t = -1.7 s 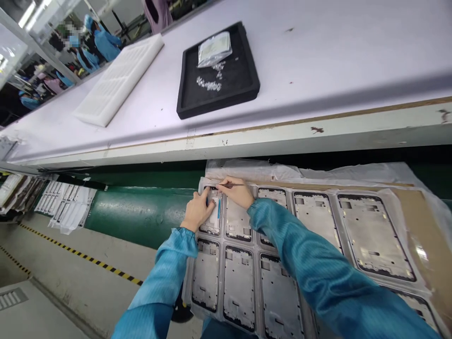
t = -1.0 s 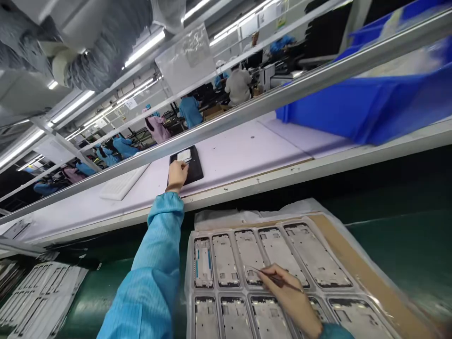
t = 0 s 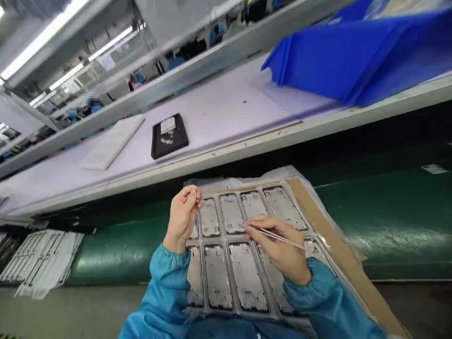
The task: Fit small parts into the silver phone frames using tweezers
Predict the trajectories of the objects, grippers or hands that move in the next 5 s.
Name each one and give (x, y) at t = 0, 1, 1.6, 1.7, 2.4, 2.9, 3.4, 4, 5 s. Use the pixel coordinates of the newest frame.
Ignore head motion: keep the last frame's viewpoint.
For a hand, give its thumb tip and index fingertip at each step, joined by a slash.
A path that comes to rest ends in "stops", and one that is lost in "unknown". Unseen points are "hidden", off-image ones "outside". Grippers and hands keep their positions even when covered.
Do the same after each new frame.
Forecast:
metal tweezers: (274, 236) (222, 250) (248, 219) (250, 223) (252, 222) (254, 224) (257, 223) (253, 223) (216, 204)
silver phone frame: (210, 218) (210, 218) (210, 218) (210, 218) (210, 218) (210, 224) (209, 213) (210, 224) (211, 227)
tiny silver part: hidden (185, 241) (225, 213) (228, 217) (232, 216) (234, 218) (234, 216) (232, 218) (202, 208)
left hand: (201, 194)/(198, 199) (186, 240)/(188, 240) (217, 226)/(206, 211) (219, 227)/(207, 211) (219, 218)/(211, 198) (218, 206)/(209, 204) (206, 204)/(208, 201) (214, 248)/(219, 248) (204, 217)/(204, 210)
right hand: (249, 233)/(252, 237) (203, 253)/(200, 249) (230, 216)/(236, 220) (235, 218)/(240, 222) (239, 219)/(242, 223) (240, 219)/(242, 223) (242, 219)/(242, 223) (239, 219)/(242, 223) (206, 207)/(210, 210)

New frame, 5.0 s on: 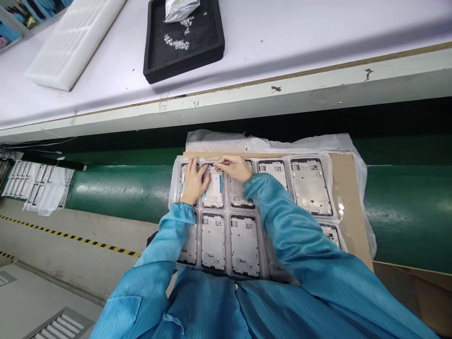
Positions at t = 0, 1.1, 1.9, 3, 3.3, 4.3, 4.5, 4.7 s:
metal tweezers: (227, 163) (228, 165) (249, 154) (243, 153) hidden hidden hidden hidden
left hand: (207, 174)/(207, 165) (205, 177)/(207, 164) (206, 176)/(207, 164) (206, 176)/(207, 164) (193, 156)/(204, 149) (191, 9)/(192, 5) (196, 6)/(188, 0) (189, 5)/(191, 8)
right hand: (213, 165)/(216, 169) (216, 167)/(220, 170) (246, 157)/(243, 160) (242, 165)/(246, 164) (255, 206)/(243, 209) (248, 205)/(241, 204) (250, 207)/(241, 206) (250, 208)/(240, 207)

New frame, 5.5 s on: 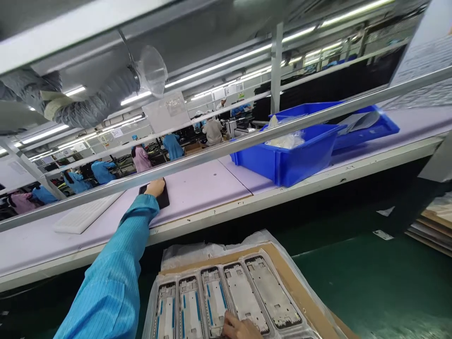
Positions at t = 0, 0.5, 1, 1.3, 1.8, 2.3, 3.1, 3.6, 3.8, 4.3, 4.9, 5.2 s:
metal tweezers: hidden (237, 304) hidden hidden hidden hidden (225, 263) (223, 267) (221, 266) (219, 268) (220, 267) (222, 258)
tiny silver part: hidden hidden outside hidden hidden outside (210, 266) (208, 267) (208, 268) hidden hidden hidden
left hand: (165, 186)/(164, 186) (149, 255)/(145, 265) outside unknown

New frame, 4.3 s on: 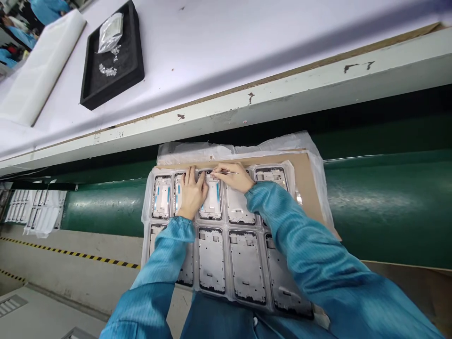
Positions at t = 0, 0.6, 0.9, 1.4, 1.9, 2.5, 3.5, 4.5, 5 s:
metal tweezers: (221, 172) (222, 172) (228, 165) (238, 166) (242, 190) (247, 224) (305, 150) (271, 230) (295, 190)
silver phone frame: (239, 202) (239, 202) (239, 202) (241, 198) (241, 195) (239, 197) (274, 186) (257, 202) (249, 197)
right hand: (211, 174)/(214, 177) (210, 174)/(214, 177) (217, 165)/(222, 168) (236, 174)/(239, 173) (251, 214)/(242, 216) (251, 227)/(249, 218) (280, 162)/(301, 176) (253, 226)/(249, 246) (278, 203)/(275, 199)

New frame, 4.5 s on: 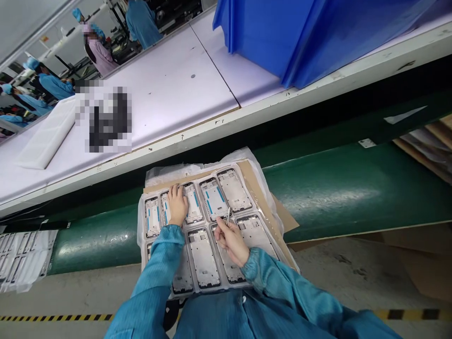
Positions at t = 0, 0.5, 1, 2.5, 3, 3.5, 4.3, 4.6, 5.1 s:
metal tweezers: (228, 218) (244, 189) (246, 185) (225, 200) (226, 197) (306, 243) (289, 251) (286, 246) (278, 234)
tiny silver part: hidden hidden hidden hidden hidden (201, 206) (216, 214) (215, 211) (214, 208)
right hand: (214, 216)/(218, 235) (235, 201)/(235, 199) (238, 188)/(241, 196) (233, 203)/(228, 196) (232, 201)/(229, 198) (259, 238)/(253, 230) (238, 234)/(238, 241) (235, 230)/(235, 236) (236, 226)/(239, 228)

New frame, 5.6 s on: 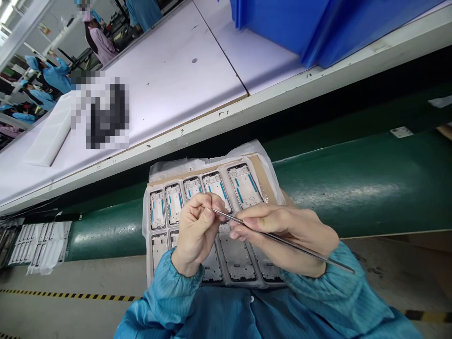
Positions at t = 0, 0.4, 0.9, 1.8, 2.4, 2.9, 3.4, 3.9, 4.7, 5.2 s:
metal tweezers: (282, 241) (247, 160) (225, 171) (226, 173) (247, 187) (265, 229) (298, 312) outside outside outside
tiny silver part: (213, 210) (220, 164) (210, 177) hidden hidden hidden hidden hidden hidden hidden
tiny silver part: hidden hidden hidden hidden hidden hidden hidden hidden (68, 324) (161, 324)
left hand: (216, 209)/(210, 217) (207, 179)/(201, 172) (211, 187)/(206, 177) (211, 190)/(209, 179) (191, 175)/(188, 168) (101, 114)/(98, 113) (101, 96)/(88, 109) (75, 109)/(73, 107) (57, 323)/(75, 301) (156, 329)/(164, 295)
right hand: (234, 231)/(238, 236) (223, 169)/(233, 170) (211, 177)/(218, 178) (213, 177)/(217, 179) (230, 188)/(236, 191) unknown

